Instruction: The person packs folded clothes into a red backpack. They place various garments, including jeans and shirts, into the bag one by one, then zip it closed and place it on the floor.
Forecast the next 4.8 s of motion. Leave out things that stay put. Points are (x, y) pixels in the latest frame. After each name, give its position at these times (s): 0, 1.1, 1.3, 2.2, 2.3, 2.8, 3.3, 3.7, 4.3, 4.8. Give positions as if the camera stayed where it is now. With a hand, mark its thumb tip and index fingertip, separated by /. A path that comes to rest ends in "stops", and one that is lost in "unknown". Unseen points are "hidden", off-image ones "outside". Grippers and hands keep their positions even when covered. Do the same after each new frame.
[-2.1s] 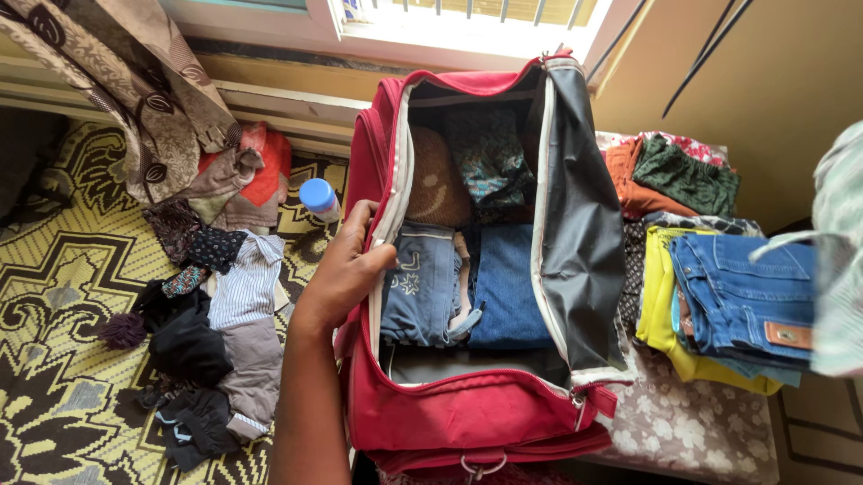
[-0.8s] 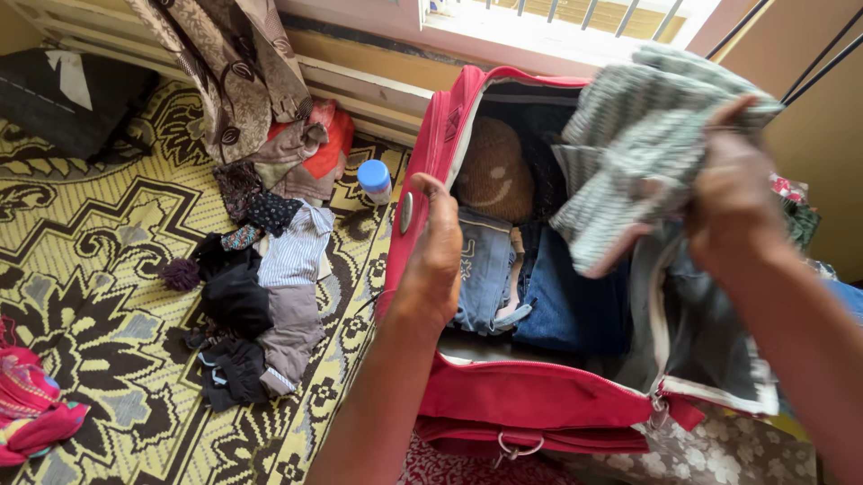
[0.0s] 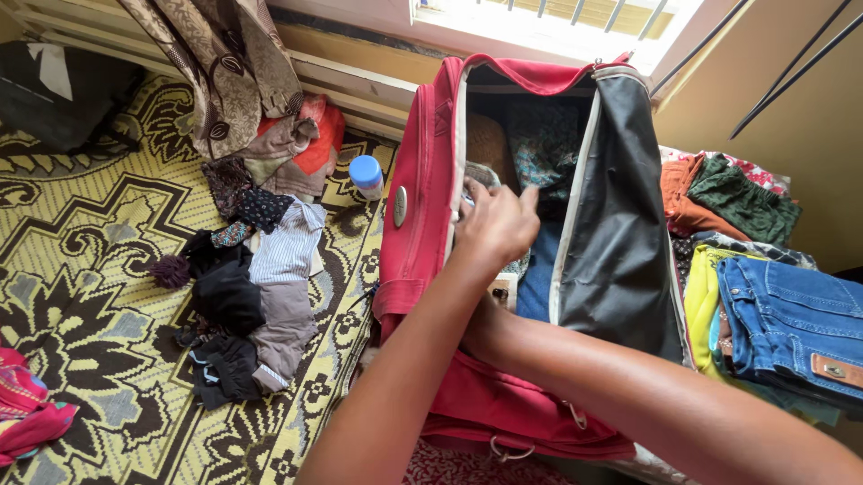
green and white striped garment: (492, 256) (525, 204) (521, 218) stops
folded blue jeans: (796, 323) (796, 323) (796, 323) outside (862, 174) (523, 107) (511, 99) (528, 108) (529, 114) (536, 112)
left hand: (529, 193)/(480, 186) (562, 240)/(521, 190) (575, 238)/(553, 180) (534, 164)/(523, 174) (507, 138)/(484, 147) (465, 87)/(445, 111) (478, 110)/(453, 87) (515, 128)/(498, 100) (512, 138)/(496, 112) (535, 135)/(501, 103)
right hand: (440, 333)/(439, 316) (716, 309)/(724, 269) (734, 360)/(814, 285) outside outside (557, 46)/(549, 58) (507, 86)/(566, 63) (516, 127)/(535, 89) (511, 138)/(530, 98) (708, 127)/(706, 149)

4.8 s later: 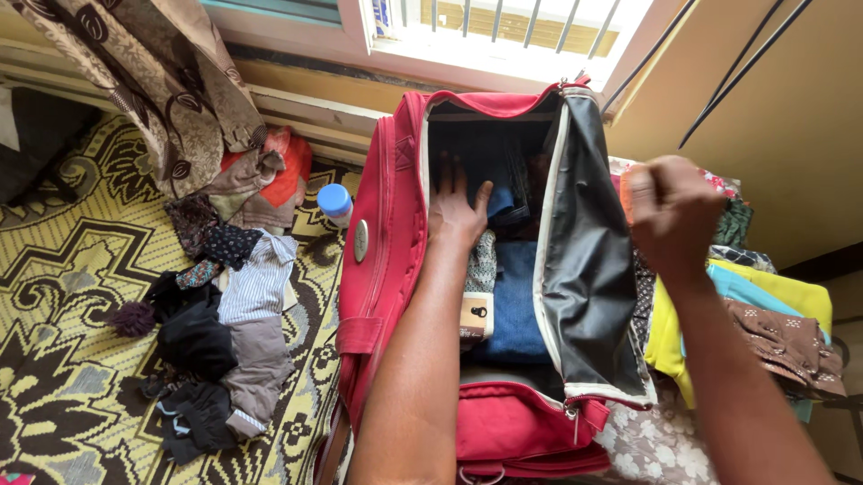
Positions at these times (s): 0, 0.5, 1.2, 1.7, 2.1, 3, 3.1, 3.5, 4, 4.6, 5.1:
red duffel bag: (485, 276) (485, 276) (485, 276) (485, 276) (485, 276) (485, 276) (485, 276) (500, 276) (530, 271) (512, 269) (512, 269)
stack of green, orange and pink clothes: (721, 209) (689, 200) (684, 196) (674, 177) (734, 129) (477, 151) (450, 180) (439, 177) (527, 261) (546, 245) (530, 299)
left hand: (490, 184)/(454, 155) (490, 186)/(456, 158) (491, 186)/(457, 158) (486, 186)/(450, 157) (488, 181)/(457, 164) (420, 154)/(491, 137) (388, 158)/(461, 119) (420, 142)/(503, 112) (467, 200)/(530, 193) (481, 185)/(525, 195) (510, 294)/(479, 296)
right hand: (643, 172)/(645, 190) (636, 245)/(679, 193) (670, 230)/(674, 212) (700, 183)/(700, 161) (767, 98)/(744, 85) (536, 209)/(523, 167) (540, 228)/(529, 190) (564, 338)/(585, 335) (611, 290)/(639, 183) (557, 227)/(561, 186) (568, 286)/(576, 244)

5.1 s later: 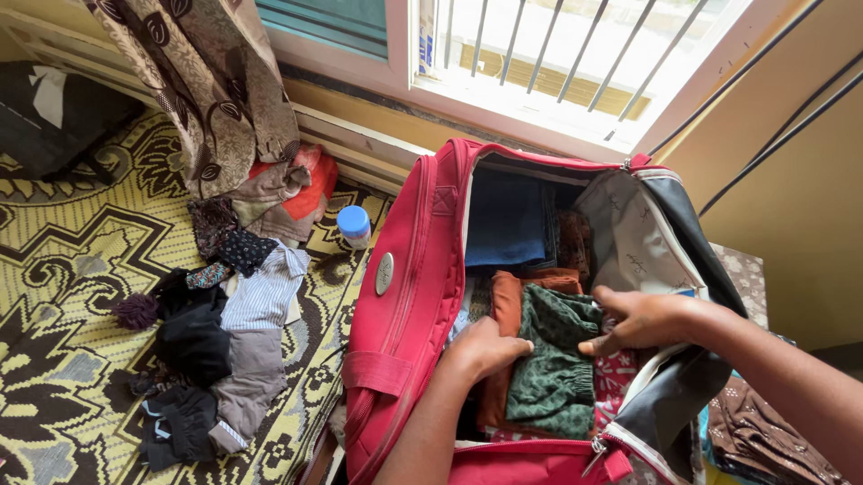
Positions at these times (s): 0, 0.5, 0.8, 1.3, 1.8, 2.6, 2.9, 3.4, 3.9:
turquoise and brown folded clothes: (762, 431) (762, 431) (762, 431) (762, 431) (806, 398) (797, 411) (796, 414) (810, 413) (849, 317)
left hand: (527, 348)/(492, 342) (537, 336)/(533, 280) (530, 436)/(554, 310) (535, 408)/(554, 304) (540, 422)/(553, 283) (538, 417)/(556, 283) (540, 419)/(557, 285) (538, 425)/(558, 290) (634, 272)/(595, 244)
right hand: (588, 352)/(599, 311) (609, 312)/(611, 281) (590, 415)/(556, 322) (565, 295)/(571, 278) (739, 414)/(771, 359) (723, 443)/(772, 408) (714, 437)/(788, 412) (802, 442)/(855, 425) outside/(862, 273)

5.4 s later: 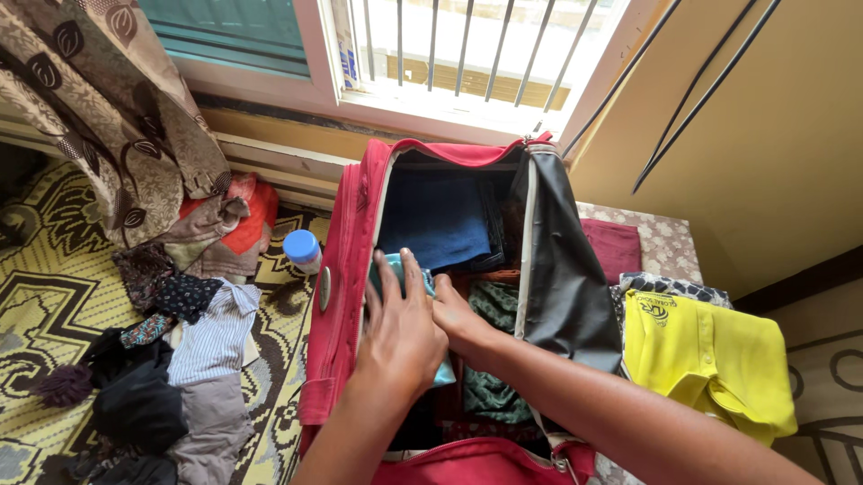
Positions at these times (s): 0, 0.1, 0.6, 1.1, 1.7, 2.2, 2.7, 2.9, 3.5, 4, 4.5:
red duffel bag: (458, 317) (458, 317) (458, 317) (458, 317) (458, 317) (458, 317) (458, 317) (458, 317) (457, 306) (449, 300) (449, 300)
turquoise and brown folded clothes: (411, 303) (423, 293) (433, 297) (411, 319) stops
folded maroon garment: (612, 249) (612, 249) (612, 249) (616, 232) (641, 230) (657, 244) (490, 230) (488, 133) (474, 314) (474, 302) (485, 351)
left hand: (424, 321)/(399, 257) (430, 303)/(379, 247) (452, 389)/(428, 338) (404, 391)/(416, 354) (426, 436)/(423, 369) (446, 452)/(445, 340) (494, 344)/(475, 305) (404, 284)/(432, 277) (470, 333)/(435, 281) (535, 335)/(505, 271) (545, 334)/(509, 278)
right hand: (407, 291)/(422, 287) (416, 285)/(433, 286) (635, 218)/(640, 218) (582, 251)/(589, 228) (683, 232)/(663, 213) (648, 246)/(654, 234) (523, 202)/(510, 197) (513, 215)/(513, 179) (548, 295)/(521, 261) (693, 292)/(733, 265) (622, 342)/(696, 318)

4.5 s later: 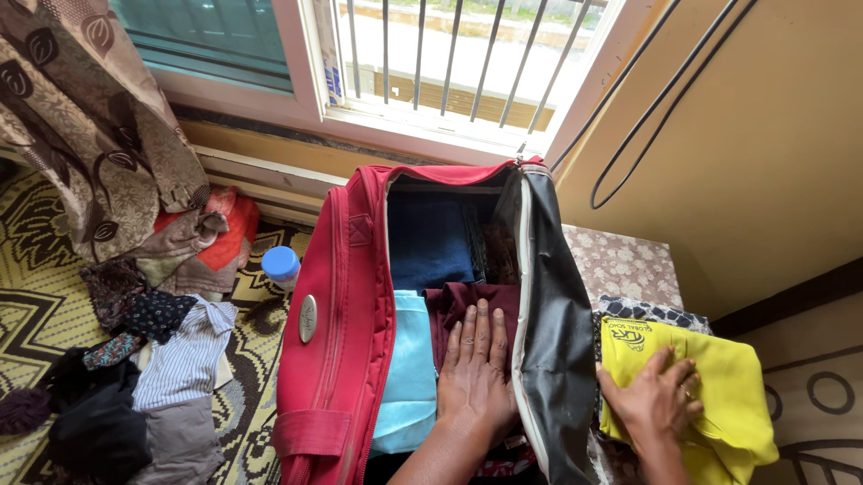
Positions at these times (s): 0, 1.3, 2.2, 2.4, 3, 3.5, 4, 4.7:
red duffel bag: (438, 334) (438, 334) (438, 334) (438, 334) (438, 334) (434, 351) (422, 347) (422, 347)
folded yellow shirt: (685, 393) (658, 238) (464, 225) (477, 240) (446, 265) (435, 264) (449, 263) (410, 216)
black and white patterned garment: (654, 313) (654, 313) (654, 313) (654, 313) (654, 313) (654, 313) (655, 395) (653, 369)
left hand: (529, 365)/(493, 309) (458, 297)/(479, 298) (419, 219)/(385, 207) (424, 217)/(405, 194) (428, 228)/(399, 208) (422, 231)/(387, 203) (471, 251)/(453, 208) (469, 249)/(448, 209)
right hand: (602, 370)/(672, 348) (711, 285)/(703, 269) (406, 333)/(387, 299) (440, 271)/(441, 240) (429, 261)/(433, 217) (468, 329)/(461, 290) (577, 448)/(621, 370) (667, 401)/(691, 374)

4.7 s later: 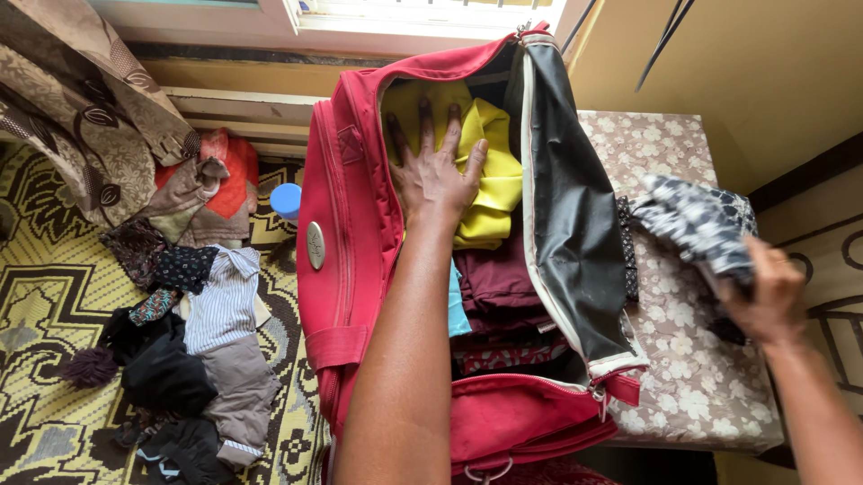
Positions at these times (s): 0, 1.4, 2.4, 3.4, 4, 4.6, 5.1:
red duffel bag: (465, 253) (465, 253) (465, 253) (421, 240) (441, 241) stops
black and white patterned garment: (699, 236) (583, 76) (434, 234) (407, 263) (437, 275) (439, 279) (452, 288)
left hand: (485, 144)/(454, 103) (321, 197)/(381, 196) (453, 219)/(443, 213) (478, 283)/(442, 200) (454, 271)/(428, 206) (438, 264)/(376, 209) (444, 161)/(406, 134)
right hand: (716, 265)/(743, 234) (486, 151)/(520, 97) (430, 356)/(410, 317) (502, 308)/(490, 291) (488, 278)/(440, 227) (501, 341)/(440, 229) (397, 132)/(396, 114)

